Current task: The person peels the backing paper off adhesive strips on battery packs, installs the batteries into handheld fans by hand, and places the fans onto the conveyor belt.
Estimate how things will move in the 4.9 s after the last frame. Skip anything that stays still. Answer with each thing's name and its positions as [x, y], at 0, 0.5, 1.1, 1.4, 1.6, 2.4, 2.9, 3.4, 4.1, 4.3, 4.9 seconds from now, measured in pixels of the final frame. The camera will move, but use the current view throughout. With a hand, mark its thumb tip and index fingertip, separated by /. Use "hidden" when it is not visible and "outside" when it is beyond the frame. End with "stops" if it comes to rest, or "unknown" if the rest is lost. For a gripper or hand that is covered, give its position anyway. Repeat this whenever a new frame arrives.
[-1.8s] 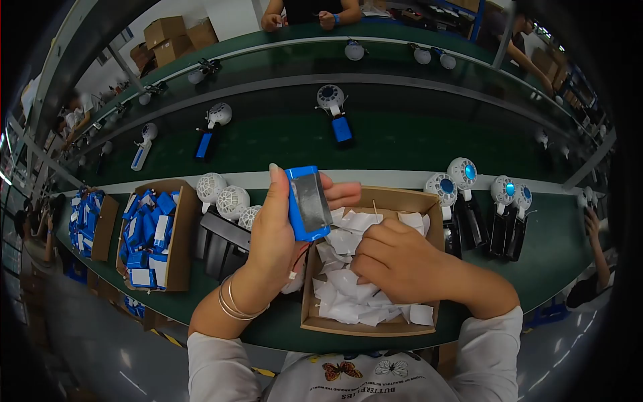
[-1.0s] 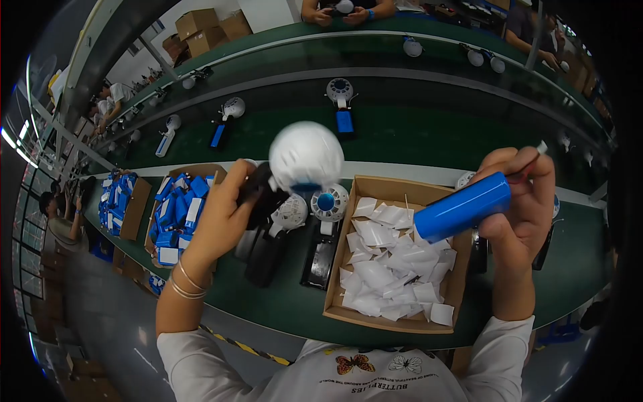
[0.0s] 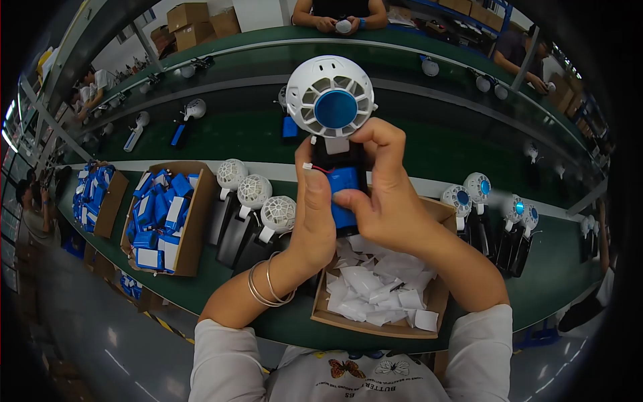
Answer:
blue battery pack: [344, 197] [409, 143] [366, 117] stops
handheld fan with black handle: [334, 136] [397, 125] [356, 102] stops
blue battery pack: hidden hidden [351, 225] [395, 223] [392, 230] [405, 230] [452, 198] [595, 164] [469, 189] [479, 187] [466, 137]
handheld fan with black handle: [532, 163] [532, 163] [532, 163] [532, 163] [532, 163] [532, 163] [532, 163] [473, 129] [475, 142] [482, 139] [465, 120]
left hand: [304, 162]/[332, 129] [185, 198]/[173, 193] [331, 178]/[364, 198] [389, 206]/[406, 210] [384, 209]/[402, 215] [404, 205]/[411, 220] [445, 222]/[452, 177] [482, 156]/[454, 134] [439, 136]/[454, 134] [450, 146]/[454, 130] [327, 164]/[327, 143]
right hand: [338, 197]/[354, 131] [404, 136]/[405, 111] [372, 221]/[380, 210] [402, 228]/[410, 222] [396, 222]/[405, 213] [411, 225]/[416, 216] [456, 218]/[453, 172] [601, 176]/[607, 164] [463, 204]/[473, 192] [469, 187]/[485, 172] [463, 130]/[468, 119]

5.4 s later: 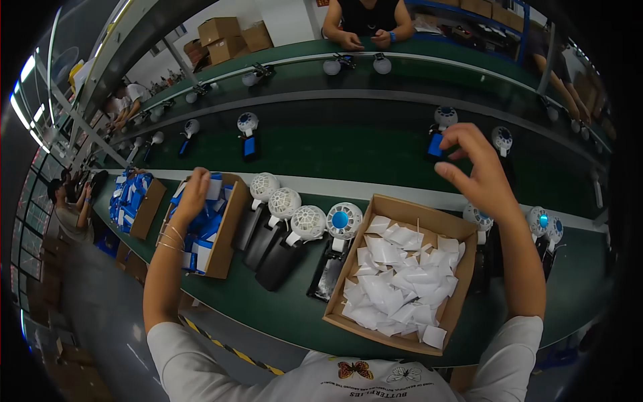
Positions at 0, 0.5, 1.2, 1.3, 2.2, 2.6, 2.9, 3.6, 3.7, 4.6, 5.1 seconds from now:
blue battery pack: [212, 189] [384, 237] [402, 204] [437, 203] [501, 202] [522, 210] [508, 185] [476, 165] [475, 165] [523, 185] [555, 188]
handheld fan with black handle: [502, 151] [502, 151] [502, 151] [502, 151] [502, 151] [502, 151] [502, 151] [502, 151] [502, 151] [502, 151] [384, 121]
left hand: [211, 176]/[209, 176] [374, 201]/[405, 216] [374, 167]/[414, 182] [405, 161]/[444, 182] [492, 150]/[516, 196] [517, 161]/[529, 194] [496, 141]/[520, 173] [464, 129]/[482, 154] [463, 128]/[482, 153] [500, 154]/[523, 176] [381, 142]/[358, 135]
right hand: [443, 171]/[447, 148] [398, 234]/[405, 221] [430, 280]/[430, 261] [447, 230]/[458, 207] [518, 201]/[527, 186] [530, 211]/[539, 200] [522, 233]/[534, 224] [503, 249]/[496, 237] [501, 247]/[487, 228] [528, 208]/[532, 197] [555, 197]/[561, 171]

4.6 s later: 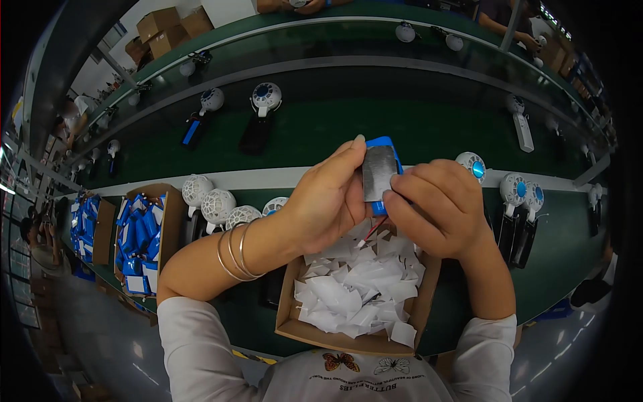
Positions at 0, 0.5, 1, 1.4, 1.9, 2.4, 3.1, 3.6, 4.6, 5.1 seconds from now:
blue battery pack: [382, 176] [431, 190] [228, 246] [188, 237] [168, 250] [189, 241] [289, 128] [258, 134] [186, 154] [186, 154]
handheld fan with black handle: [260, 115] [250, 109] [226, 161] [193, 163] [226, 151] [250, 143] [323, 87] [283, 91] stops
blue battery pack: hidden hidden hidden hidden hidden hidden hidden hidden [261, 291] [204, 238]
left hand: [338, 132]/[385, 159] [251, 132]/[234, 127] [140, 191]/[219, 155] [117, 206]/[180, 163] [171, 269]/[174, 160] [211, 246]/[181, 166] [137, 224]/[135, 209] [136, 219]/[139, 207] [227, 266]/[286, 294] [156, 214]/[210, 232]
right hand: [395, 210]/[392, 197] [431, 202]/[445, 151] [232, 260]/[229, 240] [197, 237]/[171, 189] [167, 247]/[162, 120] [170, 230]/[172, 144] [283, 113]/[296, 98] [253, 205]/[236, 163] [264, 295]/[260, 295] [312, 314]/[300, 301]

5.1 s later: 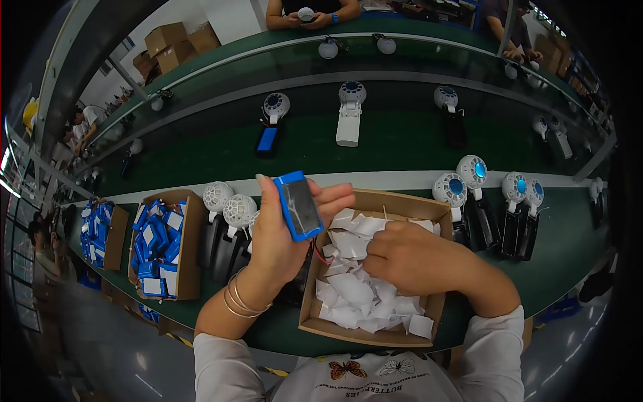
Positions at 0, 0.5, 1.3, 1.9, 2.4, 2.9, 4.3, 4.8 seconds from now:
blue battery pack: [298, 206] [435, 165] [300, 217] [307, 158] [286, 135] stops
handheld fan with white handle: [350, 113] [336, 113] [292, 152] [305, 129] [293, 119] stops
blue battery pack: hidden hidden hidden hidden hidden [282, 228] [468, 173] [428, 224]
handheld fan with black handle: [450, 114] [450, 114] [450, 114] [450, 114] [352, 116] [358, 118] [336, 115] [425, 127]
left hand: [257, 176]/[319, 192] [342, 120]/[318, 119] [232, 180]/[298, 152] [294, 194]/[287, 169] [151, 259]/[164, 233] [250, 176]/[282, 192] [345, 120]/[331, 122] [384, 144]/[415, 134]
right hand: [386, 278]/[377, 266] [445, 183]/[447, 148] [316, 233]/[311, 224] [305, 149]/[317, 105] [339, 105]/[341, 91] [331, 254]/[326, 232] [496, 169]/[495, 143] [439, 222]/[447, 206]

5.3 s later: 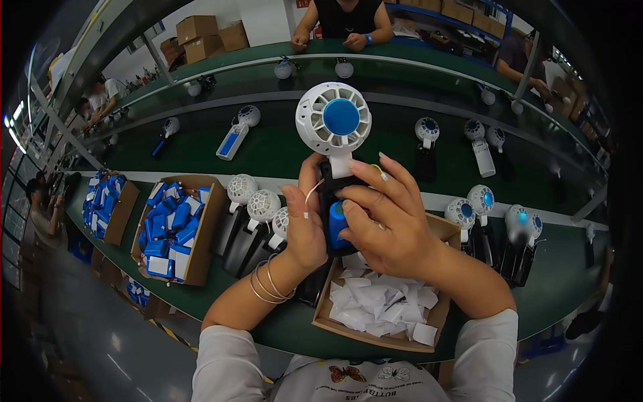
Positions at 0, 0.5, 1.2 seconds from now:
blue battery pack: [341, 225] [325, 203] [374, 155]
handheld fan with black handle: [336, 153] [317, 151] [378, 139]
left hand: [275, 186]/[332, 148] [289, 164]/[314, 144] [199, 175]/[205, 183]
right hand: [352, 223]/[353, 220] [318, 194]/[323, 140] [412, 157]/[410, 148]

